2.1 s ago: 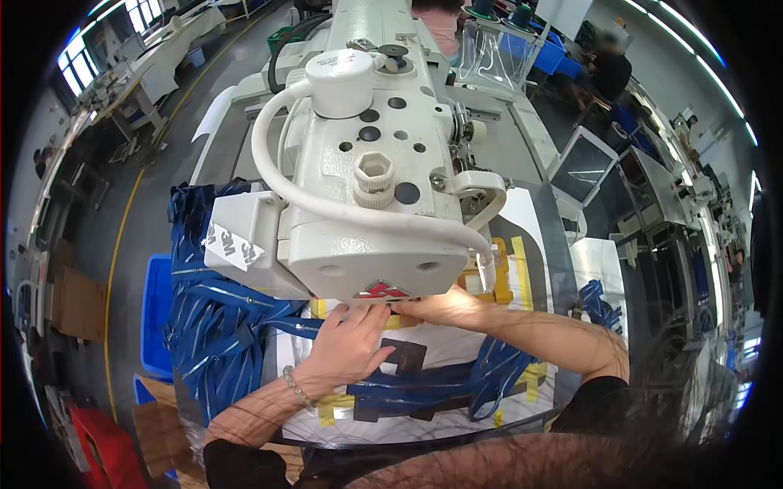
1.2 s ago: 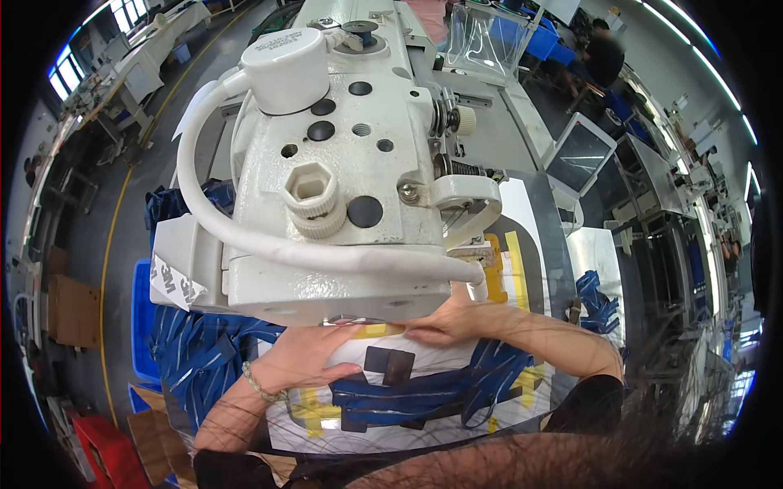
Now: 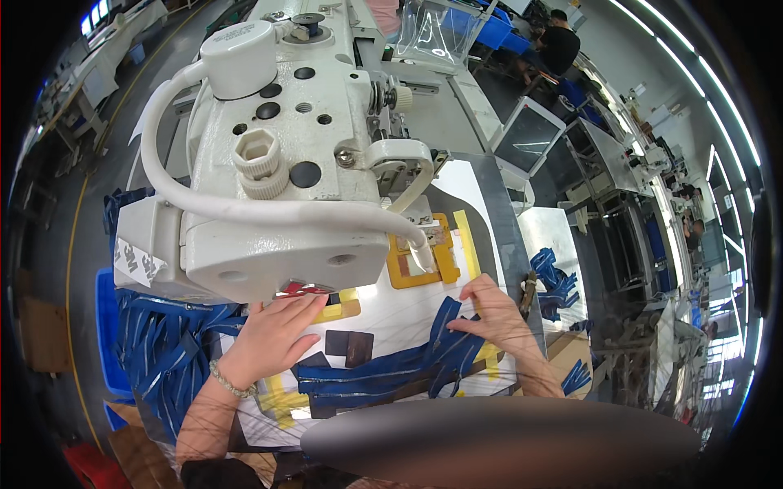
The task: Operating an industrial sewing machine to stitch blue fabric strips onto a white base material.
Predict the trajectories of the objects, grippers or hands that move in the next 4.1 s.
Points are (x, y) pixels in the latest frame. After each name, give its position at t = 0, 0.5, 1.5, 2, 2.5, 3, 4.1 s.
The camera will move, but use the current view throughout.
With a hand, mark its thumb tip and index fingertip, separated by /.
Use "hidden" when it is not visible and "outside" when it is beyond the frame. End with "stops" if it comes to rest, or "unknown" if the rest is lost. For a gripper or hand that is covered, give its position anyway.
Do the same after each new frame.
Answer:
blue zipper strip: (438, 342) (426, 333) (431, 302) (432, 293) (474, 244) (463, 242) hidden
left hand: (314, 339)/(321, 299) (315, 339)/(320, 297) (318, 341)/(321, 305) (319, 339)/(321, 301) (320, 341)/(322, 303) (320, 347)/(318, 313) (318, 345)/(312, 320)
right hand: (457, 316)/(469, 307) (439, 312)/(435, 303) (429, 309)/(425, 265) (444, 334)/(433, 332) (495, 242)/(507, 215) (383, 289)/(380, 279) (391, 278)/(381, 259)

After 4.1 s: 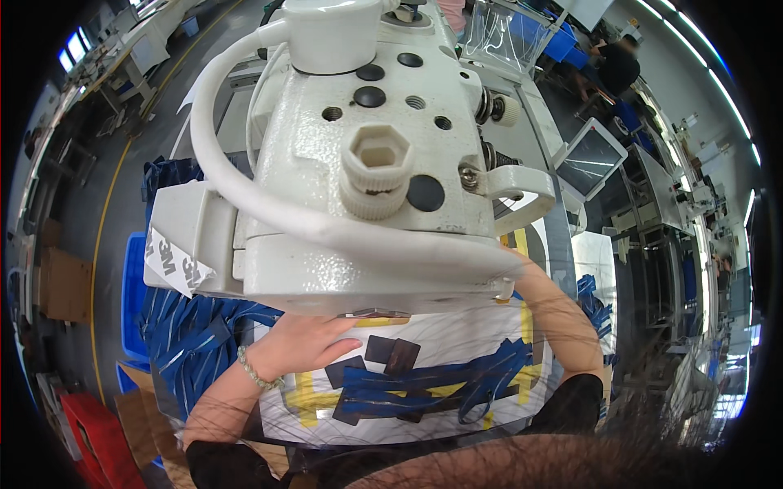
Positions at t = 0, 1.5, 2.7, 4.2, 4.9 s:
left hand: (357, 347)/(354, 320) (357, 343)/(363, 311) (360, 349)/(348, 335) (355, 333)/(375, 307) (351, 328)/(374, 303)
right hand: (442, 288)/(434, 267) (420, 285)/(418, 254) (454, 325)/(447, 307) (437, 314)/(415, 308) (413, 297)/(402, 292)

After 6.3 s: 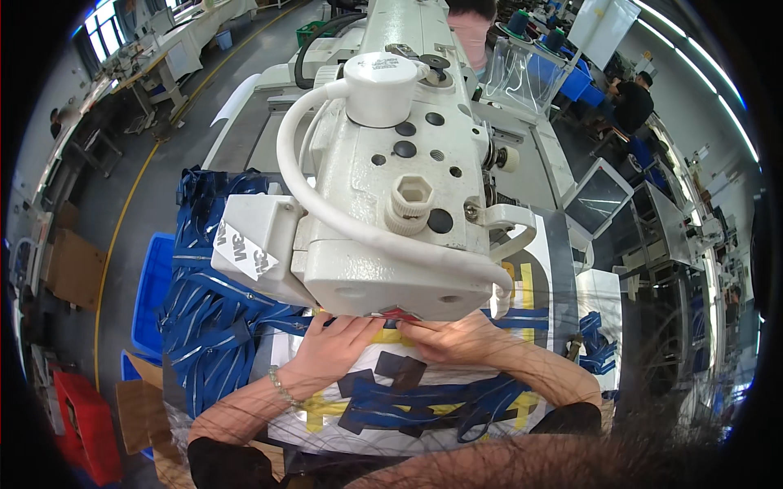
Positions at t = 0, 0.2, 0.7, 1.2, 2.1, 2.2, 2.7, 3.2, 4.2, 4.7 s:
blue zipper strip: (511, 318) (509, 318) (502, 318) (502, 318) (514, 323) (517, 322) (524, 324) stops
right hand: (423, 346)/(407, 327) (422, 347)/(406, 328) (426, 341)/(414, 328) (423, 341)/(416, 330) (436, 325)/(429, 318) (438, 322)/(431, 315) (453, 332)/(436, 323) (452, 331)/(431, 327) stops

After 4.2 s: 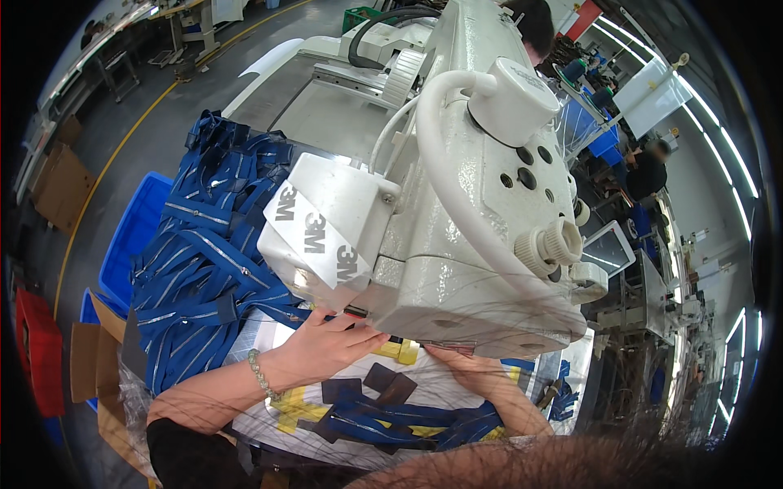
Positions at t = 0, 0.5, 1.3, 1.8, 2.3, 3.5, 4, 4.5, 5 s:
blue zipper strip: (514, 363) (515, 364) (516, 362) (520, 361) (522, 357) (503, 354) stops
left hand: (354, 350)/(382, 337) (354, 351)/(385, 338) (358, 348)/(385, 332) (361, 346)/(388, 331) (360, 344)/(387, 332) (360, 348)/(383, 325) (355, 347)/(381, 323) (351, 345)/(379, 324) (356, 346)/(387, 322)
right hand: (440, 357)/(422, 347) (441, 357)/(420, 348) (419, 350)/(406, 338) (427, 335)/(412, 328) (421, 363)/(400, 344) (410, 356)/(406, 344) (414, 359)/(405, 341) (422, 362)/(414, 349) (421, 358)/(415, 345)

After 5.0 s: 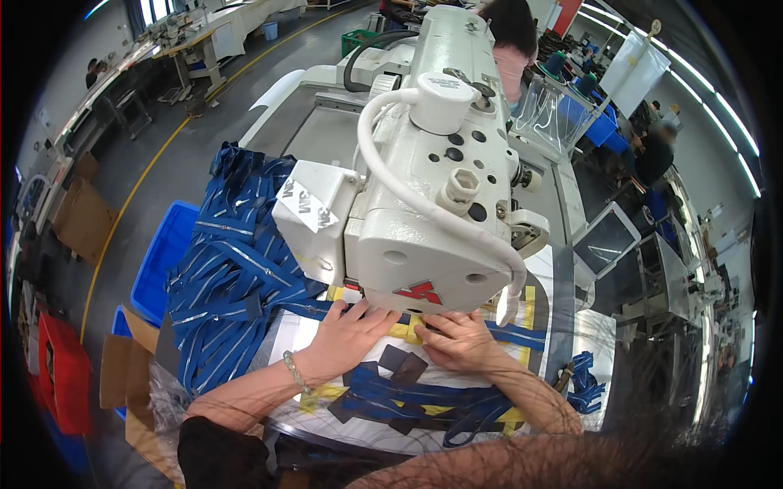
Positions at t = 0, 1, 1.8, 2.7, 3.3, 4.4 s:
blue zipper strip: (313, 309) (306, 304) hidden (301, 308) stops
blue zipper strip: (507, 333) (497, 329) (515, 319) (508, 337) (501, 355) (522, 376)
left hand: (370, 338)/(397, 314) (360, 330)/(381, 310) (383, 318)/(386, 286) (378, 337)/(366, 297) (381, 346)/(371, 313) (378, 346)/(389, 323)
right hand: (431, 345)/(423, 332) (419, 343)/(412, 328) (431, 330)/(429, 318) (434, 331)/(440, 298) (431, 339)/(420, 319) (532, 385)/(507, 365)

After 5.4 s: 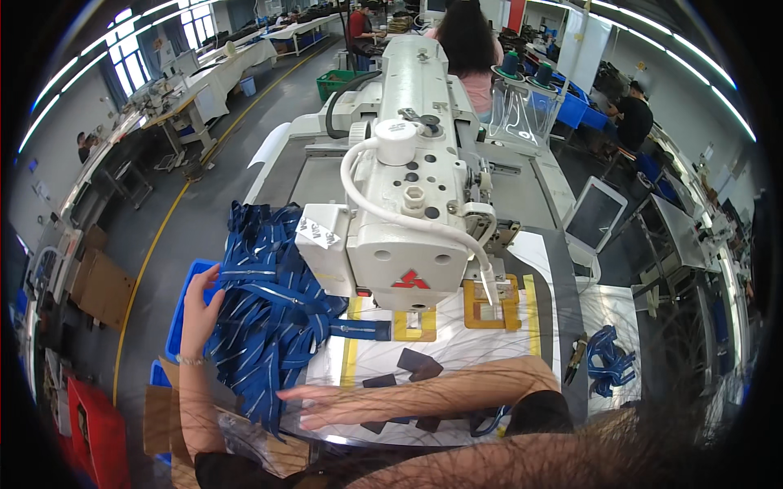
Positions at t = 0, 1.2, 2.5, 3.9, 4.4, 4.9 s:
pile of blue zipper strips: (263, 308) (279, 322) stops
small dark fabric patch: (425, 372) (426, 372) (415, 359) stops
left hand: (225, 293)/(227, 270) (388, 411)/(392, 377) (409, 373)/(408, 365) (402, 365)/(398, 362) (414, 362)/(401, 363) (416, 373)/(402, 374)
right hand: (306, 427)/(286, 401) (438, 381)/(436, 366) (421, 359)/(421, 362) (421, 369)/(420, 366) (422, 366)/(421, 364) (423, 378)/(432, 376)

